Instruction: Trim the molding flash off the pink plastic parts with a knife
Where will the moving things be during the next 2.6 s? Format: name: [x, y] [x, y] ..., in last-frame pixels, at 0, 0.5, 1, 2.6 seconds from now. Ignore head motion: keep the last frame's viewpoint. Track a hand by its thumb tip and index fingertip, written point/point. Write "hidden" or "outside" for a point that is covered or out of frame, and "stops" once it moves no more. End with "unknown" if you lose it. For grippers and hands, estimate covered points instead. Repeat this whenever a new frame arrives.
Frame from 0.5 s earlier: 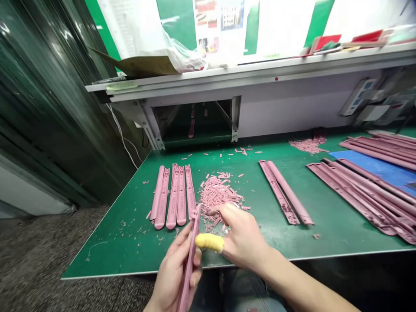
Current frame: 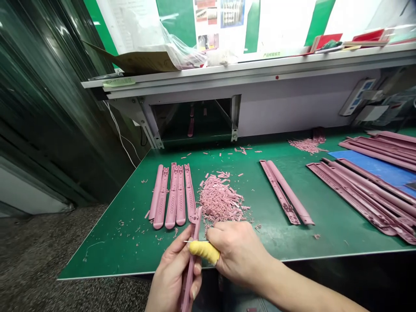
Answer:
long pink plastic shell: [190, 264] [122, 244] hidden hidden
small trimming knife: [200, 241] [193, 300] [197, 271] [209, 275]
left hand: [192, 239]/[193, 226] [101, 234]/[119, 210] unknown
right hand: [198, 246]/[212, 251] [208, 306]/[203, 306] [203, 288]/[199, 287] [214, 274]/[223, 272]

